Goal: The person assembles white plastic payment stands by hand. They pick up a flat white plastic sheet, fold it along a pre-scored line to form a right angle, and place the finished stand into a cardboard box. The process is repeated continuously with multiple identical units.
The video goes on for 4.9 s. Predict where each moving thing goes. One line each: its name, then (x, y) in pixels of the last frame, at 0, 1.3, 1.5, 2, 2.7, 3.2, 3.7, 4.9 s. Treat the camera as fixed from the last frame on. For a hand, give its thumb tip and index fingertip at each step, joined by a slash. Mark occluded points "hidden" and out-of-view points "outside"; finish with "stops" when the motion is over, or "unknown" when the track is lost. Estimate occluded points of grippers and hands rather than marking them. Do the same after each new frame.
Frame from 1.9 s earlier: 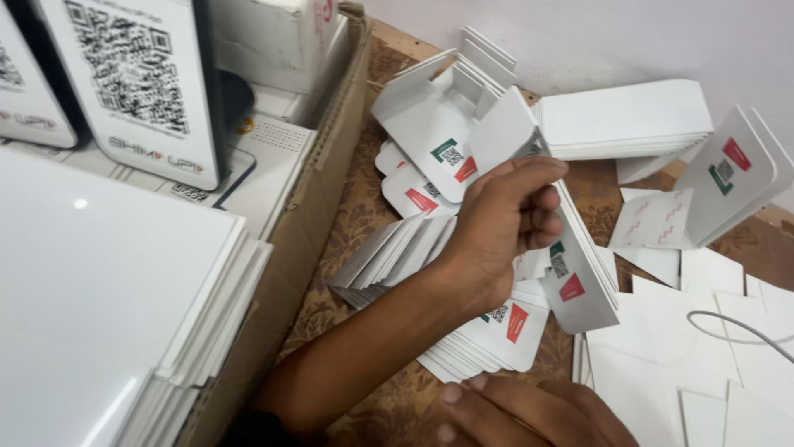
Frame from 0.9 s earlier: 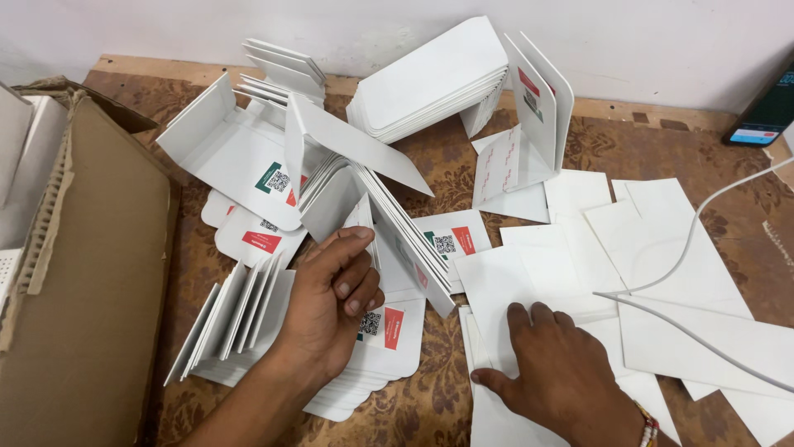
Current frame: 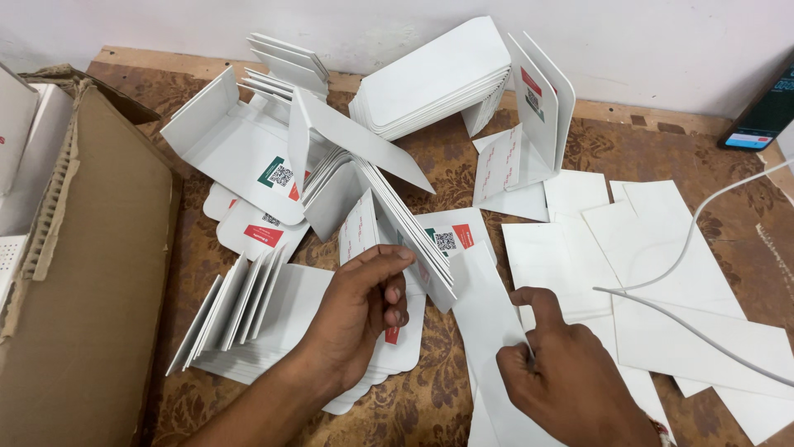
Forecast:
flat white plastic sheet: (496, 338) (350, 313) (350, 314) (379, 326) (391, 304) (448, 244) (500, 285) (463, 354)
flat white plastic sheet: (551, 288) (551, 288) (548, 314) (535, 328) (519, 337) (497, 373) (557, 385) (487, 317)
left hand: (406, 257)/(409, 266) (351, 328)/(401, 215) (341, 317)/(405, 217) (336, 318)/(442, 234) (312, 256)/(353, 245) (364, 264)/(366, 249) (457, 376)/(402, 208) (432, 371)/(446, 361)
right hand: (517, 356)/(531, 302) (500, 311)/(541, 303) (499, 304)/(536, 301) (497, 300)/(526, 276) (540, 310)/(543, 284) (589, 337)/(570, 311) (626, 319)/(606, 304) (488, 357)/(527, 284)

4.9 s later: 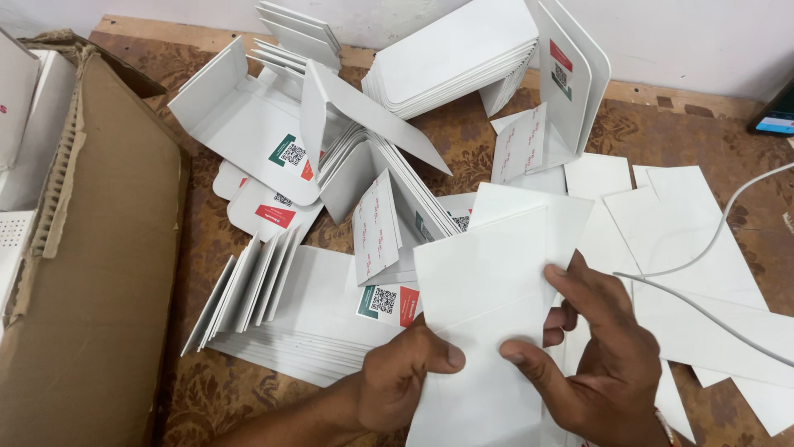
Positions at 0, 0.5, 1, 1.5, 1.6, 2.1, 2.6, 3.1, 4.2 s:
flat white plastic sheet: (486, 341) (397, 279) (246, 222) (235, 216) (227, 223) (246, 245) (258, 225) (299, 250) (373, 267)
left hand: (453, 358)/(468, 348) (348, 268)/(423, 242) (304, 270)/(292, 128) (317, 243)/(281, 121) (308, 236)/(261, 116) (312, 293)/(290, 102) (267, 229)/(201, 100) (340, 238)/(200, 114) (420, 315)/(246, 99)
right hand: (511, 346)/(556, 272) (445, 419)/(479, 290) (365, 414)/(373, 228) (375, 374)/(372, 232) (377, 378)/(374, 238) (400, 417)/(393, 243) (434, 424)/(421, 361) (451, 421)/(435, 377) (430, 417)/(417, 281)

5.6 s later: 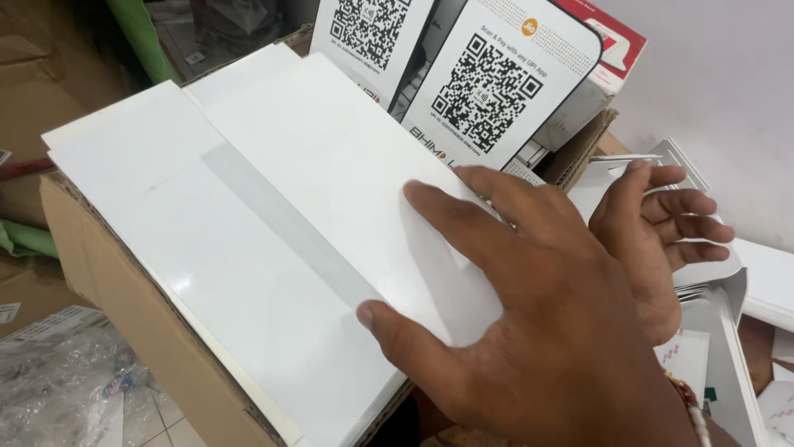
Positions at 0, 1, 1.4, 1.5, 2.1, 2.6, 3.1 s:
flat white plastic sheet: (360, 192) (335, 165) (354, 198) (354, 198) (354, 198) hidden hidden
left hand: (620, 164)/(655, 170) (654, 182)/(681, 190) (664, 200)/(689, 210) (673, 208)/(698, 219) (778, 289)/(787, 303) outside outside
right hand: (388, 318)/(430, 199) (334, 238)/(366, 164) (432, 358)/(497, 255) (528, 402)/(578, 305) outside outside outside

